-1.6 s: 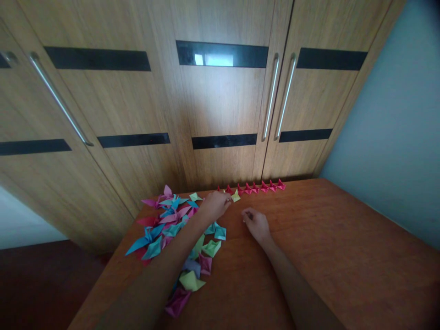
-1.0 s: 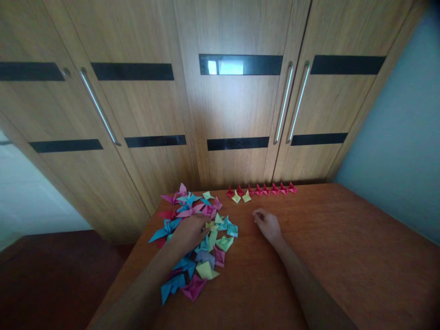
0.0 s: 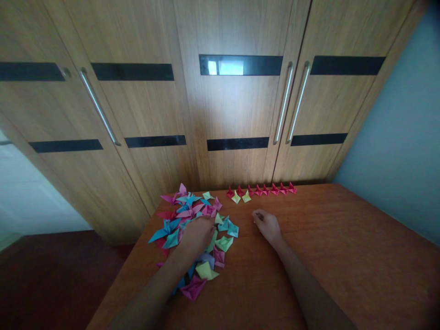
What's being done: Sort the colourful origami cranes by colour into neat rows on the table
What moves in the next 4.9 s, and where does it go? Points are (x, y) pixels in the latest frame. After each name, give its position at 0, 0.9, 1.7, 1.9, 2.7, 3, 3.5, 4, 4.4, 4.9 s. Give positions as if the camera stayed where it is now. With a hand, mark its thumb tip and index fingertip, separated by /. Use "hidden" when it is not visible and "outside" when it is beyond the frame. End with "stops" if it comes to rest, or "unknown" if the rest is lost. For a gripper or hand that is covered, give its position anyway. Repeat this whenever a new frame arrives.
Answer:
yellow origami crane: hidden (238, 222) (257, 198) stops
left hand: (213, 227)/(212, 228) (230, 224)/(233, 222) (255, 199)/(256, 202) (255, 199)/(256, 202) (251, 193)/(251, 194) (243, 196)/(245, 198) (246, 197)/(249, 199) (214, 218)/(218, 219) (222, 210)/(227, 212) (227, 241)/(234, 240)
right hand: (255, 215)/(252, 216) (244, 218)/(244, 221) (263, 210)/(260, 210) (263, 210)/(259, 210) (263, 210)/(259, 210) (262, 210)/(259, 211) (262, 210)/(259, 211) (261, 213)/(258, 214) (260, 216)/(257, 217) (260, 217)/(257, 217)

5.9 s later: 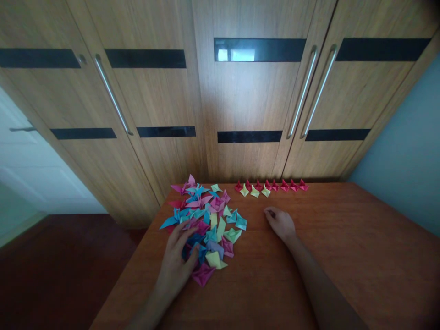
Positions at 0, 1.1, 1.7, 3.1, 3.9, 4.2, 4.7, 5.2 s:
yellow origami crane: (215, 260) (211, 231) (254, 203) (278, 192) (278, 192) (277, 192) (273, 191) (273, 191)
dark blue origami crane: (188, 248) (176, 250) stops
left hand: (196, 244)/(198, 229) (213, 236)/(215, 227) (255, 202)/(255, 199) (280, 192)/(279, 195) (278, 190)/(277, 192) (279, 190)/(280, 191) (213, 211)/(216, 208) (196, 223)/(201, 221)
right hand: (268, 213)/(264, 212) (265, 212)/(261, 211) (262, 204)/(259, 206) (286, 201)/(280, 201) (286, 201)/(280, 201) (285, 201)/(280, 202) (264, 207)/(261, 210) (244, 231)/(241, 221)

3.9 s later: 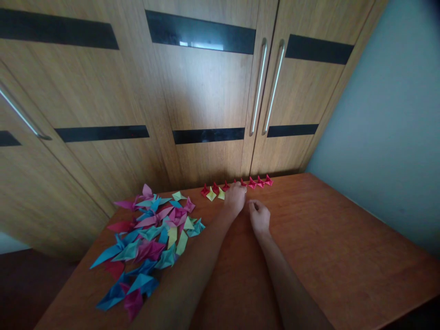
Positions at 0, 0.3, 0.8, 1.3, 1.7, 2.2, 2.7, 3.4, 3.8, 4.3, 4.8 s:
pink origami crane: hidden hidden (179, 218) (179, 218) (179, 218) (179, 218) (179, 218) (179, 218) (179, 218) (175, 225) (199, 244)
left hand: (245, 192)/(244, 194) (245, 192)/(246, 193) (164, 234)/(170, 228) (141, 255)/(150, 249) (150, 264)/(161, 257) (155, 266)/(166, 262) (159, 269)/(169, 267) (153, 234)/(161, 225) (169, 224)/(171, 221) (163, 229)/(168, 229) (179, 250)/(188, 247)
right hand: (251, 203)/(247, 204) (251, 203)/(247, 204) (229, 214)/(227, 217) (207, 247)/(204, 235) (206, 240)/(203, 235) (204, 241)/(202, 232) (198, 252)/(197, 254) (207, 234)/(204, 237) (211, 230)/(207, 235) (212, 230)/(210, 234) (201, 243)/(201, 246)

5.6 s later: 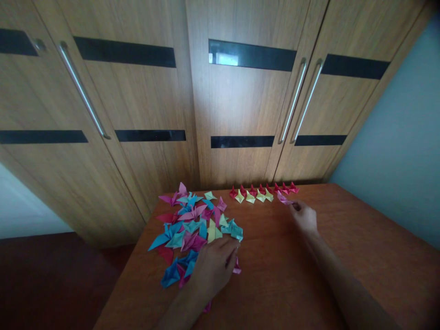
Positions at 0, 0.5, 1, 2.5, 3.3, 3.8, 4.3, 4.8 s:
pink origami crane: (221, 204) (221, 204) (221, 204) (221, 204) (225, 205) (224, 206) (226, 207) (245, 230)
left hand: (234, 251)/(242, 250) (233, 252)/(240, 251) (232, 254)/(240, 253) (229, 247)/(237, 246) (227, 205)/(222, 205) (223, 205)/(221, 205) (228, 207)/(225, 207) (233, 231)/(240, 229)
right hand: (290, 204)/(290, 204) (283, 203)/(285, 205) (281, 202)/(284, 204) (273, 213)/(275, 217) (255, 224)/(256, 227) (256, 224)/(255, 227) (255, 223)/(255, 227) (255, 221)/(249, 216)

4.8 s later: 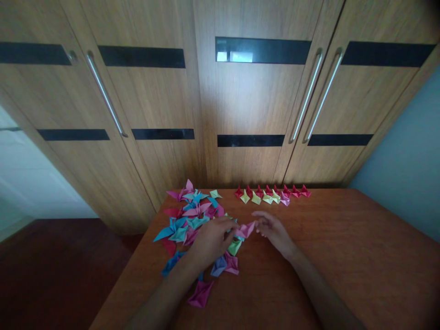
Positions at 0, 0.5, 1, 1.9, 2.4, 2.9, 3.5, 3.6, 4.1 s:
pink origami crane: (245, 230) (243, 243) (309, 202) (295, 198) stops
pink origami crane: (190, 236) (190, 236) (190, 236) (190, 236) (190, 236) (190, 236) (192, 234) (191, 234) (211, 224)
left hand: (233, 230)/(241, 229) (232, 248)/(242, 244) (235, 259)/(246, 248) (235, 260)/(245, 251) (207, 227)/(210, 218) (188, 245)/(194, 240) (186, 241)/(191, 242) (186, 240)/(191, 242) (199, 226)/(202, 225)
right hand: (257, 222)/(252, 216) (251, 241)/(250, 240) (316, 208)/(316, 210) (297, 203)/(302, 206) (286, 218)/(287, 221) (285, 219)/(284, 222) (285, 219)/(285, 222) (285, 219)/(285, 222) (275, 219)/(271, 219)

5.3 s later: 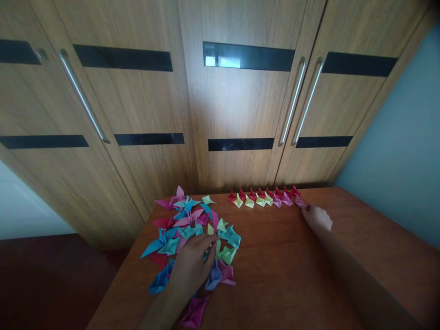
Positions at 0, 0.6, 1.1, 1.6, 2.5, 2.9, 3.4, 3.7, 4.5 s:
pink origami crane: (228, 273) (228, 273) (228, 273) (228, 273) (232, 249) (235, 259) (316, 193) (312, 203) (307, 200)
left hand: (213, 245)/(220, 242) (205, 240)/(210, 234) (226, 284)/(231, 277) (219, 265)/(222, 269) (219, 252)/(225, 251) (224, 258)/(233, 256) (222, 257)/(231, 258) (221, 255)/(230, 256) (218, 253)/(226, 251)
right hand: (303, 206)/(306, 209) (298, 209)/(304, 211) (291, 219)/(291, 219) (291, 219)/(290, 220) (255, 239)/(251, 233) (244, 258)/(242, 261) (319, 200)/(319, 204) (315, 209)/(319, 211) (308, 204)/(311, 205)

